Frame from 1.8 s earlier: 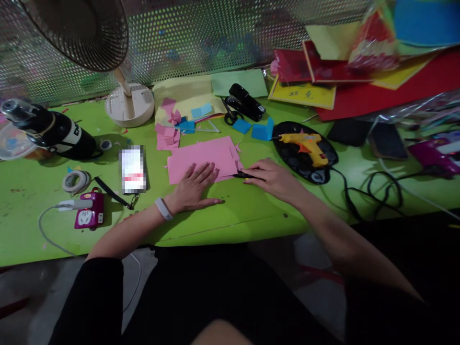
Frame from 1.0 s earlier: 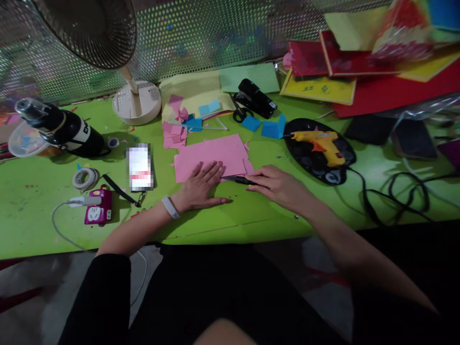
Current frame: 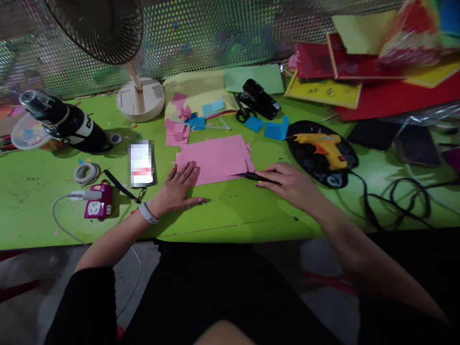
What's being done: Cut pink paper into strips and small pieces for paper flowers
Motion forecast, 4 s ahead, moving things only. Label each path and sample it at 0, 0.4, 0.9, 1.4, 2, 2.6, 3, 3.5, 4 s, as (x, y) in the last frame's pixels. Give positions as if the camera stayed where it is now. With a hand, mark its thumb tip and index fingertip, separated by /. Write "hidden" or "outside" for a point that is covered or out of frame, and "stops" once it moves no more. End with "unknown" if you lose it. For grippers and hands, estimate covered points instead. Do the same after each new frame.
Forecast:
yellow and black utility knife: (257, 178) (238, 179) (237, 179) (250, 178) (243, 181) (234, 183) (234, 183) (228, 184) (223, 186)
right hand: (259, 183)/(251, 176) (236, 183)/(231, 178) (239, 186)/(233, 178) (253, 185)/(248, 175) (251, 188)/(242, 179) (246, 191)/(235, 179) (246, 192)/(238, 180) (239, 191)/(231, 180) (232, 192)/(225, 182)

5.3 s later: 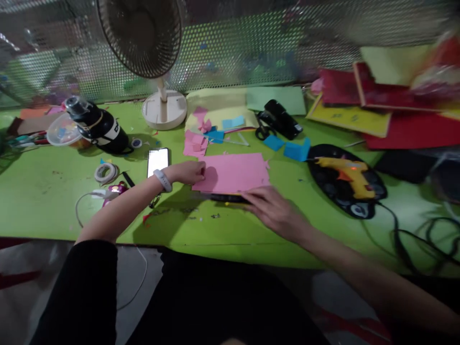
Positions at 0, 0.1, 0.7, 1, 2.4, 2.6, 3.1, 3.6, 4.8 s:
yellow and black utility knife: (231, 198) (244, 173) (274, 148) stops
pink paper sheet: (231, 173) (233, 177) (237, 182) (234, 179) (235, 182) (237, 183) (235, 183) (237, 181) (236, 177)
pink paper strip: hidden hidden (229, 168) (216, 138) stops
left hand: (202, 181)/(203, 178) (203, 181)/(203, 177) (203, 175)/(206, 169) (195, 145)/(195, 139) (210, 193)/(214, 191) (210, 188)/(216, 172) (237, 230)/(239, 191) (235, 227)/(234, 193) (234, 223)/(236, 187)
right hand: (248, 201)/(237, 189) (258, 185)/(250, 172) (246, 168)/(245, 162) (243, 176)/(246, 168) (245, 201)/(239, 195) (244, 182)/(247, 187) (249, 188)/(244, 172) (238, 223)/(237, 189) (234, 222)/(233, 187)

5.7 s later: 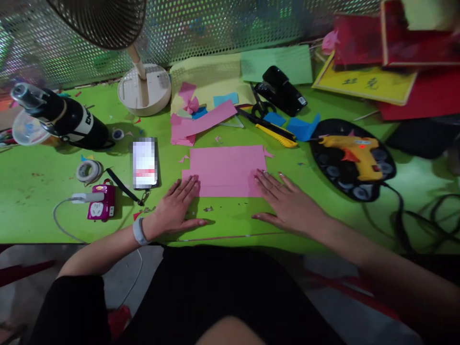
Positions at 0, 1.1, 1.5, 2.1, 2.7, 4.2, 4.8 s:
yellow and black utility knife: (270, 129) (270, 129) (270, 129) (270, 129) (270, 129) (274, 168) (273, 169)
pink paper sheet: (227, 172) (228, 172) (229, 171) (228, 171) (222, 166) (219, 162) (220, 162)
left hand: (207, 224)/(204, 181) (204, 223)/(202, 183) (224, 182)/(216, 188) (217, 187)/(206, 192) (192, 172)/(183, 177) (228, 198)/(232, 166) (227, 198)/(231, 166)
right hand: (254, 214)/(254, 177) (254, 181)/(273, 183) (226, 191)/(242, 189) (229, 190)/(243, 189) (222, 182)/(235, 183) (287, 179)/(278, 168) (283, 179)/(274, 168)

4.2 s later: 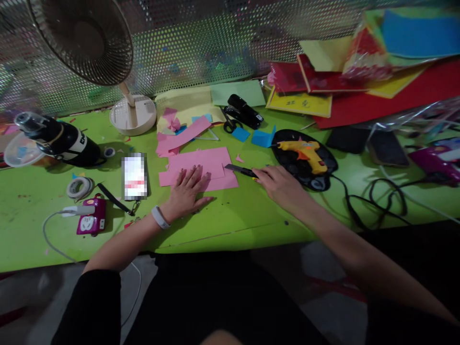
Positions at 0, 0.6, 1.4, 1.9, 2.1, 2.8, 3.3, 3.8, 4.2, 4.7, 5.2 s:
yellow and black utility knife: (249, 172) (248, 174) (248, 175) (240, 174) (240, 176) (238, 180) (237, 178) (250, 174) (250, 174) (247, 175) (238, 176)
right hand: (260, 180)/(252, 173) (256, 181)/(249, 172) (255, 182)/(247, 174) (248, 176)/(236, 172) (252, 178)/(239, 175) (252, 185)/(235, 179) (250, 182)/(237, 176) (250, 182)/(246, 168) (251, 178)/(248, 172) (251, 180)/(247, 173) (244, 182)/(240, 175)

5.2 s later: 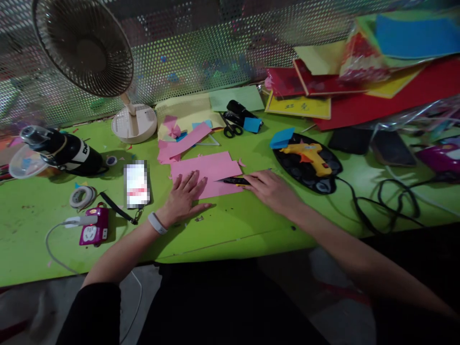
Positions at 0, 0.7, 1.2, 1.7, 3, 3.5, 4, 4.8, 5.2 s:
yellow and black utility knife: (241, 181) (234, 186) (231, 186) (228, 187) (221, 188) (218, 190) (210, 188) (208, 197) (252, 153)
right hand: (248, 187)/(243, 180) (242, 191)/(235, 183) (239, 192)/(234, 183) (236, 193)/(231, 185) (228, 193)/(223, 185) (225, 193)/(218, 187) (218, 193)/(212, 187) (214, 197)/(208, 194) (255, 160)/(254, 156)

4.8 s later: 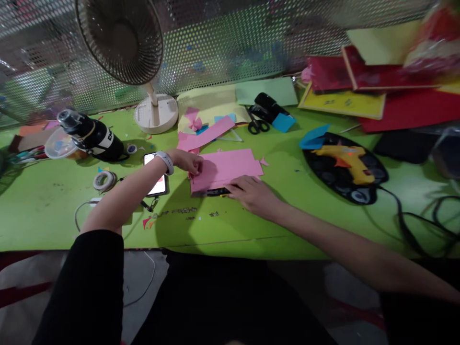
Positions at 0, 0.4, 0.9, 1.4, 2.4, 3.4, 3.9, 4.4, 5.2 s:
yellow and black utility knife: (224, 192) (279, 149) (282, 159) stops
pink paper strip: (209, 134) (209, 134) (209, 134) (202, 139) (254, 126) stops
pink paper strip: hidden (230, 166) (229, 162) (202, 136) (254, 123) stops
left hand: (198, 176)/(200, 174) (205, 181)/(204, 168) (209, 174)/(201, 173) (187, 144)/(182, 143) (214, 173)/(215, 157) (208, 184)/(194, 162) (205, 194)/(210, 188) (200, 183)/(198, 173) (235, 223)/(232, 187)
right hand: (231, 192)/(224, 189) (280, 157)/(279, 153) (246, 166)/(242, 149) (217, 129)/(220, 127) unknown

